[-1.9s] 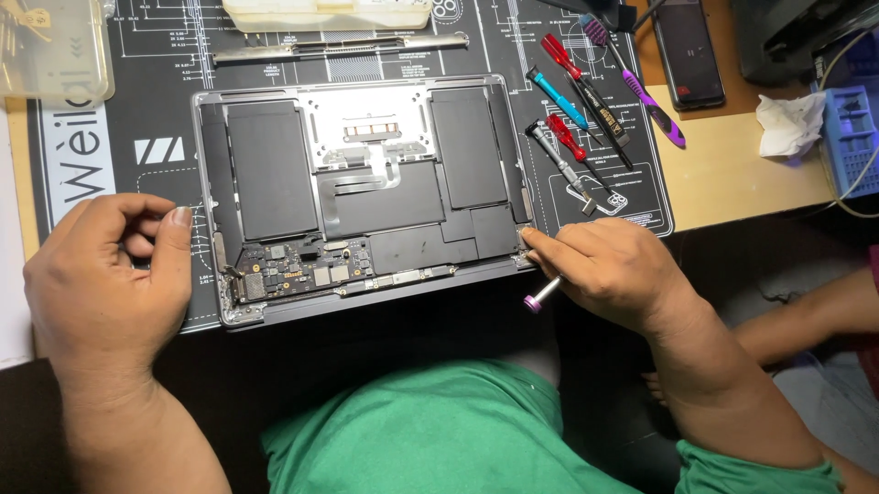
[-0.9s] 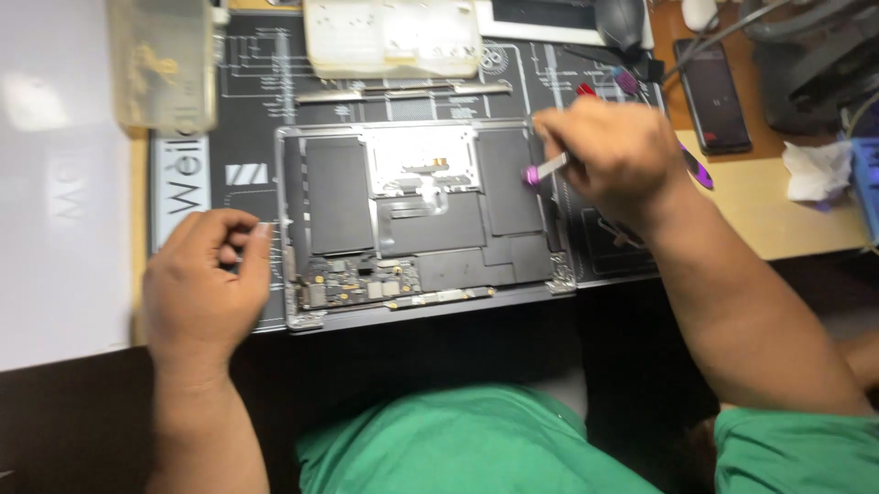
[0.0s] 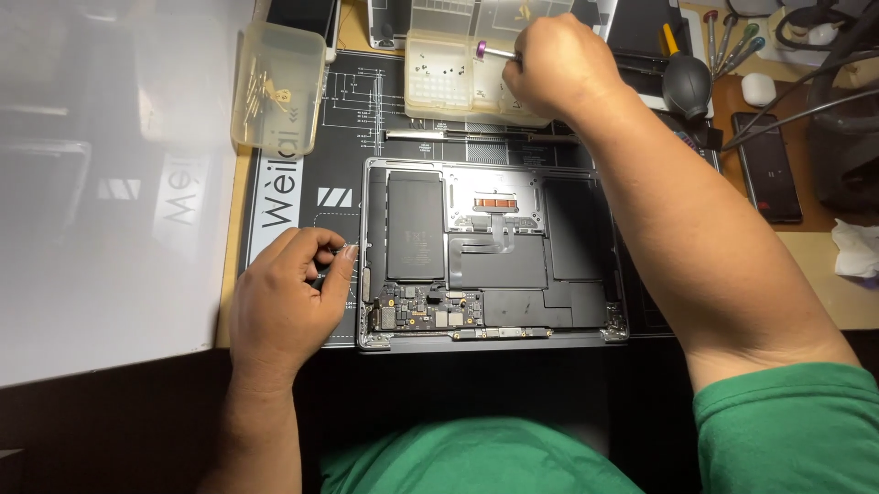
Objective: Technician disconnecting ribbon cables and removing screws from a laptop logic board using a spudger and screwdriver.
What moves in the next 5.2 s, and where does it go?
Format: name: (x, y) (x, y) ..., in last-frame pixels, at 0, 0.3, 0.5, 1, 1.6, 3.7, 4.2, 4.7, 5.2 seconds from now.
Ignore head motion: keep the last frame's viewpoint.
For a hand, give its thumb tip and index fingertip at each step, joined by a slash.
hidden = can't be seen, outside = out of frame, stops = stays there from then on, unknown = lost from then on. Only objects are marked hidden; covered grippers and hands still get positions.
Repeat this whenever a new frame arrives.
silver screwdriver with purple cap: (505, 54) (564, 36) (688, 141) (703, 232) (669, 245) (659, 238) (654, 245) stops
left hand: (347, 252)/(340, 257) (342, 252)/(339, 256) (340, 249)/(337, 256) (327, 250)/(334, 249) (332, 251)/(340, 248) outside (310, 237)/(311, 242) (283, 236)/(288, 238) (285, 240)/(284, 240)
right hand: (519, 66)/(538, 79) (571, 49)/(588, 73) (684, 156)/(690, 140) (716, 243)/(716, 237) (675, 255)/(676, 248) (669, 247)/(675, 235) (663, 250)/(672, 239) (665, 249)/(674, 236) (647, 265)/(655, 255)

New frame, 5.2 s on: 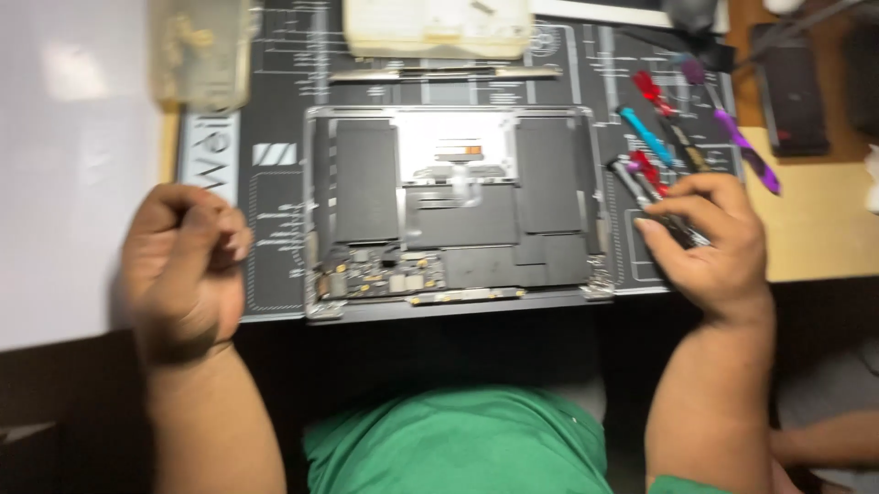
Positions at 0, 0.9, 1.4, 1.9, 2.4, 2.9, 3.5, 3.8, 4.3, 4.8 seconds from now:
blue precision screwdriver: (646, 136) (646, 136) (642, 115) (542, 230) (449, 245) (438, 248) (431, 249) (424, 259) (420, 251) (423, 248)
left hand: (210, 211)/(210, 212) (205, 209)/(212, 211) (208, 205)/(206, 211) (219, 210)/(232, 217) stops
right hand: (645, 218)/(653, 206) (697, 159)/(687, 153) (660, 121)/(668, 124) (535, 231)/(605, 196) (445, 261)/(467, 214) (435, 263)/(450, 225) (446, 253)/(441, 225) (428, 263)/(431, 244) (442, 249)/(431, 214) (440, 254)/(428, 219)

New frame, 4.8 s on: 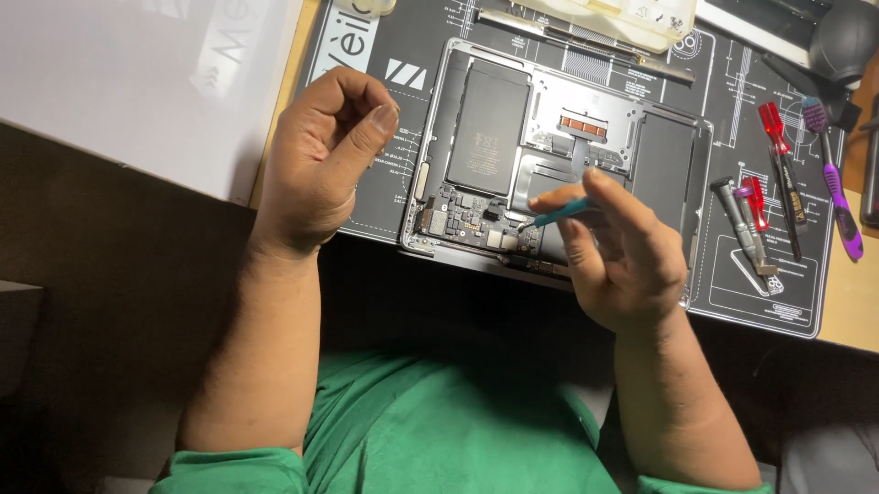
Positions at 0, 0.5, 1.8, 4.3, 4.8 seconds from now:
blue precision screwdriver: (560, 211) (558, 212) (524, 254) hidden hidden
right hand: (565, 223)/(586, 183) (549, 225)/(588, 186) (541, 231)/(529, 226) unknown

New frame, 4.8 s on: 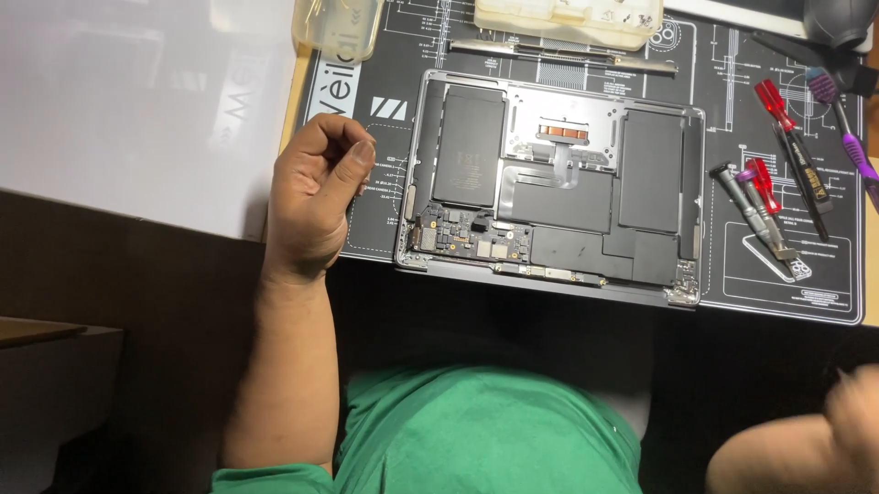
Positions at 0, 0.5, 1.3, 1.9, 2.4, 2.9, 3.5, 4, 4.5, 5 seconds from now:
blue precision screwdriver: hidden (843, 261) (778, 213) (559, 204) (549, 208) (533, 217) (523, 219) (532, 207) stops

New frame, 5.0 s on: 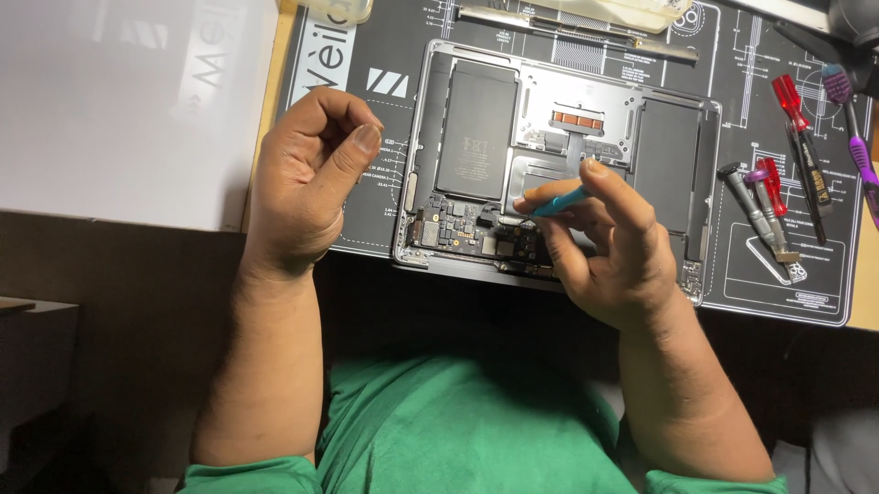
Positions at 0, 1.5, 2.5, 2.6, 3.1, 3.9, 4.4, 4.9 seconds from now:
blue precision screwdriver: (559, 203) outside outside outside (579, 190) (549, 194) stops
right hand: (548, 222)/(587, 174) outside outside outside (551, 213)/(635, 149) (529, 218)/(585, 164) (528, 216)/(583, 170) (530, 216)/(583, 171)

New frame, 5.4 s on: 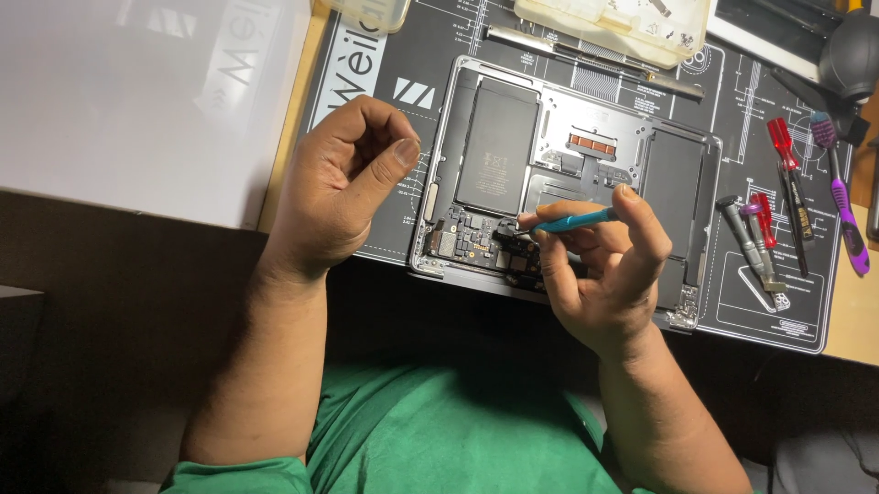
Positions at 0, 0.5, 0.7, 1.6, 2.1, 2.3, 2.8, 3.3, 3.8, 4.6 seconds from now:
blue precision screwdriver: (573, 221) (559, 233) (560, 229) (556, 229) (556, 224) (566, 218) (566, 219) (646, 199) outside hidden
right hand: (551, 237)/(609, 205) (549, 241)/(593, 226) (553, 237)/(593, 223) (558, 235)/(591, 213) (544, 239)/(593, 205) (557, 236)/(601, 198) (541, 237)/(598, 198) (600, 218)/(725, 178) outside outside

